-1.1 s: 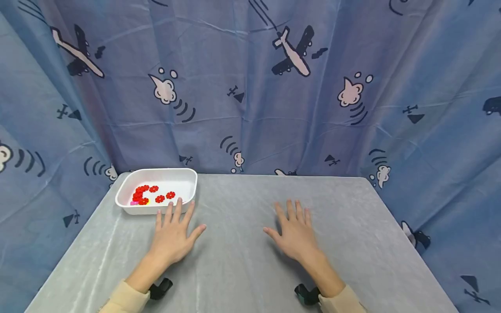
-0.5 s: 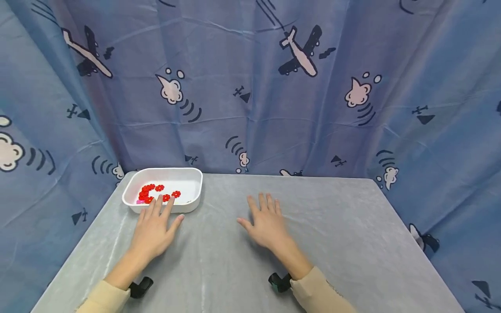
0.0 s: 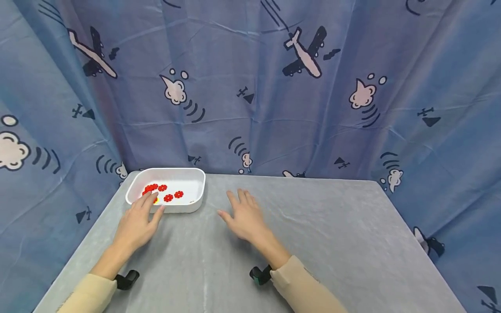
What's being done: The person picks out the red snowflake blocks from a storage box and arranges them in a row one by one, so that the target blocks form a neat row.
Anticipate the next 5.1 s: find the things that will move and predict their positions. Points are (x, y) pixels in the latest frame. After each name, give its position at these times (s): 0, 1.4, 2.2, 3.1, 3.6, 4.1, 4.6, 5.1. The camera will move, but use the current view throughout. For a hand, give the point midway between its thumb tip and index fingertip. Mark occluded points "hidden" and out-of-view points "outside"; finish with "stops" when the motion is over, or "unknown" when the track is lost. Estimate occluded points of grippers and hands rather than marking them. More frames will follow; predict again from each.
white plastic storage box: (166, 190) (168, 189) (177, 194) (212, 204) (227, 216) (234, 224) stops
red snowflake block: (179, 194) (179, 194) (189, 199) (223, 208) (235, 220) (242, 228) stops
red snowflake block: (168, 197) (168, 198) (178, 202) (212, 213) (224, 224) (231, 232) stops
red snowflake block: hidden (152, 199) (161, 204) (195, 215) (207, 225) (213, 233) stops
red snowflake block: (163, 188) (163, 187) (172, 191) (204, 200) (216, 210) (222, 217) stops
left hand: (169, 199) (147, 192) (154, 196) (187, 207) (200, 217) (207, 225) (207, 223) (206, 221)
right hand: (232, 200) (204, 193) (215, 200) (255, 208) (272, 214) (279, 220) (283, 207) (262, 208)

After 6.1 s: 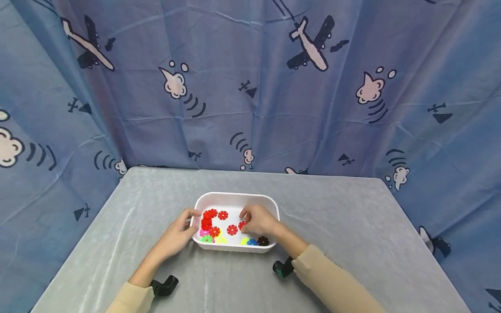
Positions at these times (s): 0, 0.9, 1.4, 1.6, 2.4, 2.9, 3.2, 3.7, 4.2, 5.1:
red snowflake block: (243, 225) (240, 223) (245, 219) (251, 215) (286, 197) (287, 197) (290, 199) stops
right hand: (250, 225) (249, 223) (254, 218) (260, 215) (296, 195) (298, 195) (299, 197) (304, 195) (299, 187) (255, 205)

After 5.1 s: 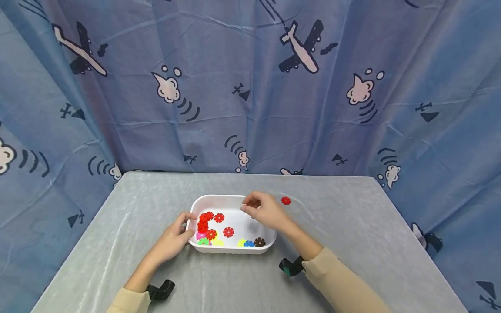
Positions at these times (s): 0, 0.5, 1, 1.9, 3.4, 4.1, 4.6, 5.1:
red snowflake block: (229, 232) (229, 232) (229, 232) (228, 231) (249, 216) (278, 202) (293, 194) (296, 201)
right hand: (251, 207) (240, 222) (238, 229) (238, 230) (260, 216) (289, 201) (304, 194) (306, 198)

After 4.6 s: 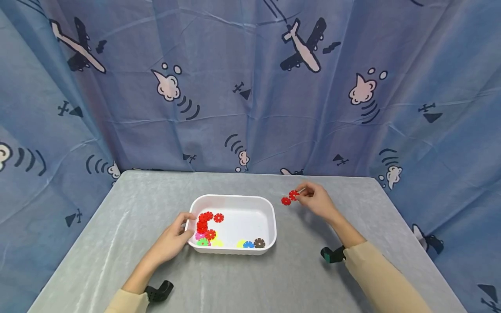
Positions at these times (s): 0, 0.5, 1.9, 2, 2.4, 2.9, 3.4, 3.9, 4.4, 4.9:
right hand: (304, 195) (307, 199) (298, 191) (294, 192) (274, 197) (251, 207) (237, 214) (224, 223) (219, 230) (220, 234)

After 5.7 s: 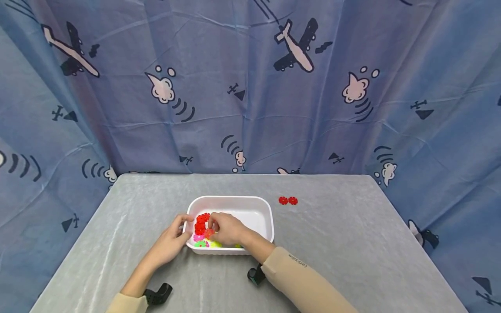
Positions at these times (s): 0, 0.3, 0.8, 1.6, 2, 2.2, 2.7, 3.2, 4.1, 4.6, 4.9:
red snowflake block: (208, 234) (209, 231) (213, 226) (242, 208) (267, 202) (274, 199) (295, 192) (303, 198) stops
right hand: (219, 233) (220, 230) (224, 226) (252, 208) (277, 201) (285, 198) (306, 191) (313, 195) (315, 195) (308, 183) (298, 181)

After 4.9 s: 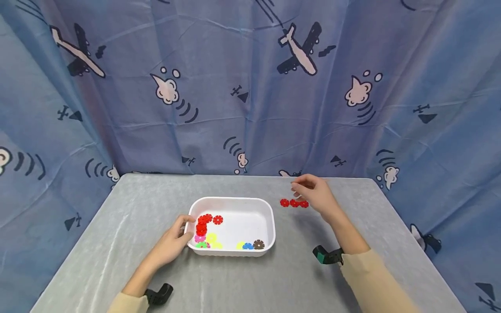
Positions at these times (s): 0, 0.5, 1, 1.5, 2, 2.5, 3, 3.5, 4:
right hand: (300, 184) (271, 191) (243, 198) (227, 212) (227, 218) (227, 222) (228, 221) (230, 222) (237, 220)

